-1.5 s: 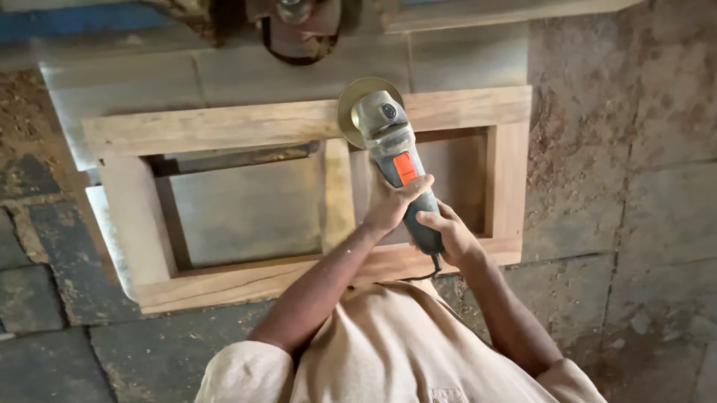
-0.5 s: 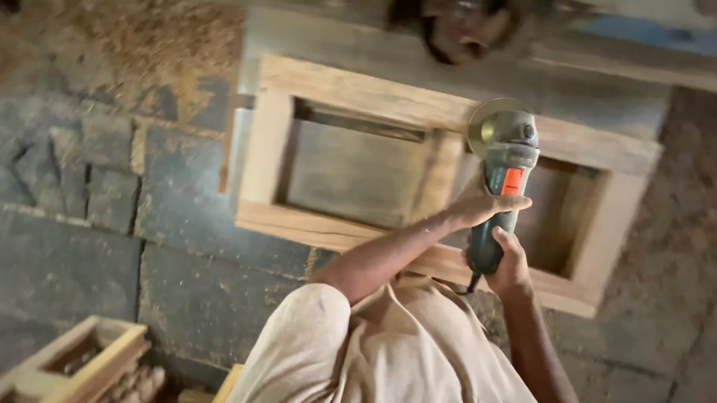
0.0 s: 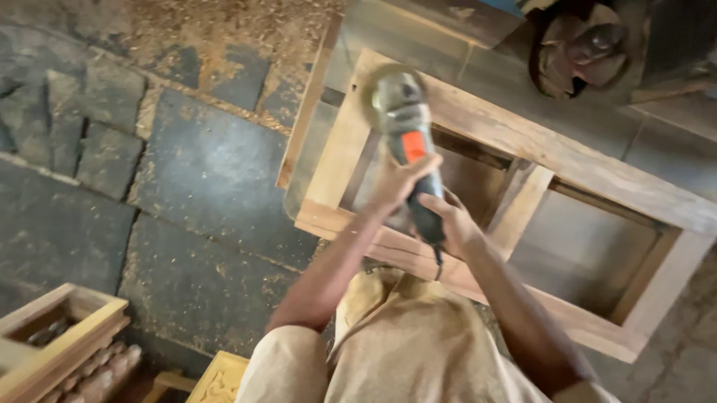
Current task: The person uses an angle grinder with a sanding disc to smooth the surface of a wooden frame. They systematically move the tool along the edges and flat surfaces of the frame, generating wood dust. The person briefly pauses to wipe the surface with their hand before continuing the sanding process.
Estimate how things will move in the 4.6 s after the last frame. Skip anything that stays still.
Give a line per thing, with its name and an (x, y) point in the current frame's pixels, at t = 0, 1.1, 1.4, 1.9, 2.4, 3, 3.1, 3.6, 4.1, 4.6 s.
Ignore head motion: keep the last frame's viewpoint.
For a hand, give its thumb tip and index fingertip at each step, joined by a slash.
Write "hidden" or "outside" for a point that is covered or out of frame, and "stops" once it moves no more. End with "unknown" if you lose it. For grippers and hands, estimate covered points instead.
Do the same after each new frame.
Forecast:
angle grinder with orange switch: (411, 147) (580, 235) (617, 257) (608, 240) (419, 150) (444, 146) (468, 160) (531, 192) (609, 222) (672, 245)
left hand: (436, 156)/(407, 131) (606, 259)/(586, 228) (647, 285)/(625, 247) (637, 267)/(631, 219) (450, 161)/(434, 138) (475, 163)/(450, 131) (499, 176)/(474, 141) (559, 217)/(543, 188) (630, 249)/(624, 214) (697, 273)/(689, 240)
right hand: (424, 197)/(420, 187) (570, 283)/(551, 273) (598, 300)/(577, 288) (579, 279)/(555, 271) (430, 200)/(422, 191) (453, 199)/(441, 190) (472, 212)/(457, 206) (525, 240)/(506, 231) (592, 266)/(570, 251) (645, 281)/(616, 266)

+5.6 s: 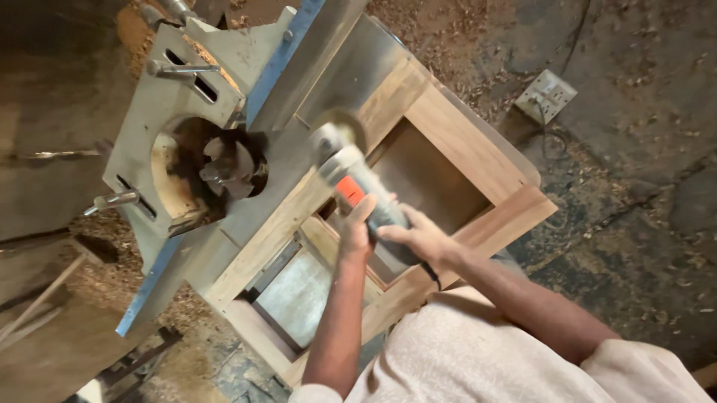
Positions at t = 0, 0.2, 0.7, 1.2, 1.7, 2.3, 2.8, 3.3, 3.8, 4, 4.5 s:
angle grinder with orange switch: (355, 190) (385, 154) (381, 153) (380, 155) (377, 157) (372, 167) (360, 171) (364, 169) (362, 169) (362, 172) (331, 207)
left hand: (371, 199)/(371, 181) (405, 163)/(394, 145) (402, 160)/(388, 145) (400, 161)/(379, 143) (396, 164)/(377, 146) (390, 169)/(370, 154) (378, 170)/(357, 158) (375, 172)/(350, 161) (374, 173)/(350, 163) (374, 174)/(352, 164) (337, 210)/(317, 200)
right hand: (381, 230)/(382, 217) (410, 198)/(404, 192) (407, 194)/(403, 191) (408, 193)/(404, 195) (408, 194)/(404, 197) (406, 197)/(403, 201) (397, 196)/(396, 210) (410, 187)/(408, 203) (405, 187)/(404, 201) (403, 191)/(400, 204) (373, 218)/(377, 231)

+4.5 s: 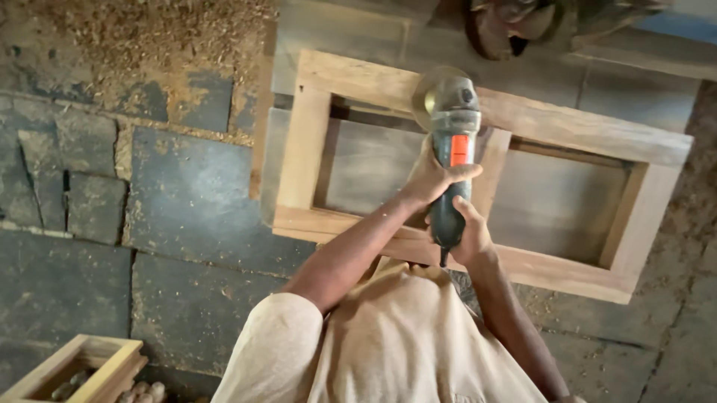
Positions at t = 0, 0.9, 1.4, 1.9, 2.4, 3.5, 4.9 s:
angle grinder with orange switch: (454, 151) (424, 150) (506, 186) (502, 207) (489, 243) (520, 179) (491, 250)
left hand: (479, 168)/(456, 132) (451, 161)/(436, 141) (533, 202)/(509, 165) (527, 225)/(504, 184) (517, 265)/(496, 231) (546, 194)/(523, 165) (516, 270)/(499, 231)
right hand: (460, 197)/(437, 202) (434, 199)/(426, 191) (504, 231)/(483, 230) (498, 257)/(478, 254) (490, 287)/(476, 283) (512, 228)/(491, 225) (484, 295)/(468, 289)

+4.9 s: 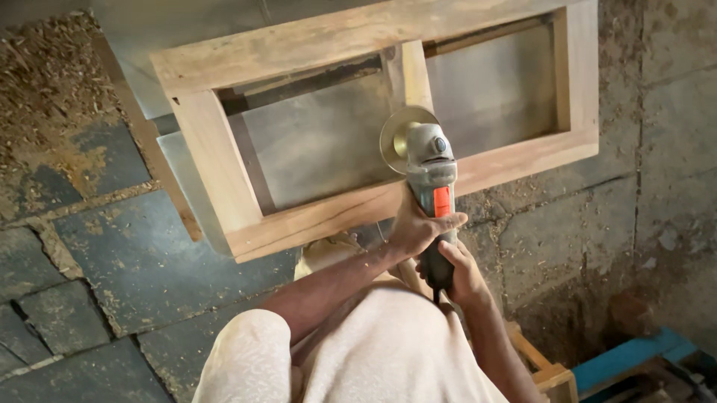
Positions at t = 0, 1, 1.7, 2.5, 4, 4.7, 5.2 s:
angle grinder with orange switch: (435, 199) (445, 174) (447, 169) (451, 223) (423, 159) (432, 212) (460, 231)
left hand: (461, 217)/(434, 179) (475, 194)/(449, 158) (475, 184)/(440, 145) (476, 244)/(446, 202) (450, 172)/(419, 138) (455, 231)/(429, 191) (479, 259)/(454, 210)
right hand: (444, 243)/(429, 239) (460, 227)/(435, 218) (459, 219)/(439, 213) (457, 268)/(437, 258) (430, 206)/(414, 202) (439, 253)/(426, 247) (459, 275)/(438, 262)

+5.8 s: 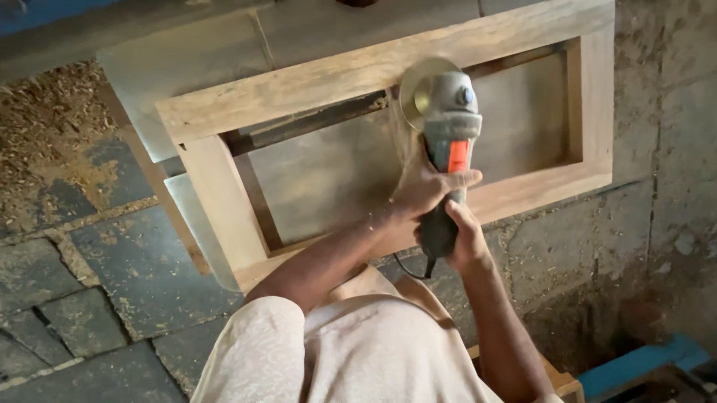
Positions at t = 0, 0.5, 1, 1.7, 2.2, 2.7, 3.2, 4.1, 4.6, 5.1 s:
angle grinder with orange switch: (449, 154) (440, 174) (436, 193) (440, 244) (461, 287) (437, 242) (443, 176) (436, 200) (448, 244) (478, 271)
left hand: (474, 174)/(448, 138) (465, 190)/(434, 150) (463, 212)/(431, 169) (466, 268)/(436, 219) (481, 321)/(452, 264) (461, 270)/(434, 218) (470, 195)/(441, 153) (465, 220)/(434, 178) (477, 269)/(450, 223) (504, 306)/(475, 254)
right hand: (453, 204)/(431, 203) (447, 220)/(427, 213) (444, 240)/(424, 231) (448, 284)/(431, 275) (461, 327)/(440, 315) (448, 292)/(423, 279) (451, 229)/(427, 224) (449, 251)/(429, 240) (458, 290)/(438, 281) (478, 318)/(457, 300)

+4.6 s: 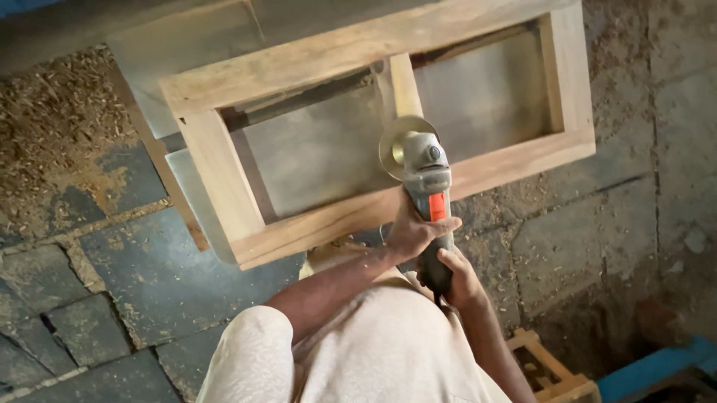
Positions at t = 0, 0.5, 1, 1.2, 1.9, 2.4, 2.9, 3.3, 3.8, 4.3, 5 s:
angle grinder with orange switch: (431, 205) (463, 235) (442, 141) (440, 133) (448, 207) (464, 249) (446, 184) (431, 122) (426, 149) (425, 163) (434, 214)
left hand: (456, 221)/(431, 183) (486, 261)/(459, 216) (468, 154)/(441, 119) (469, 146)/(441, 110) (472, 226)/(446, 186) (485, 274)/(463, 231) (469, 208)/(449, 164) (455, 134)/(429, 104) (450, 162)/(419, 129) (450, 178)/(417, 143) (457, 235)/(432, 192)
right hand: (444, 251)/(425, 248) (465, 282)/(446, 269) (455, 191)/(437, 191) (453, 183)/(436, 184) (460, 252)/(441, 247) (464, 291)/(444, 284) (449, 229)/(432, 225) (437, 170)/(416, 174) (433, 198)/(417, 195) (434, 211)/(418, 207) (441, 258)/(426, 253)

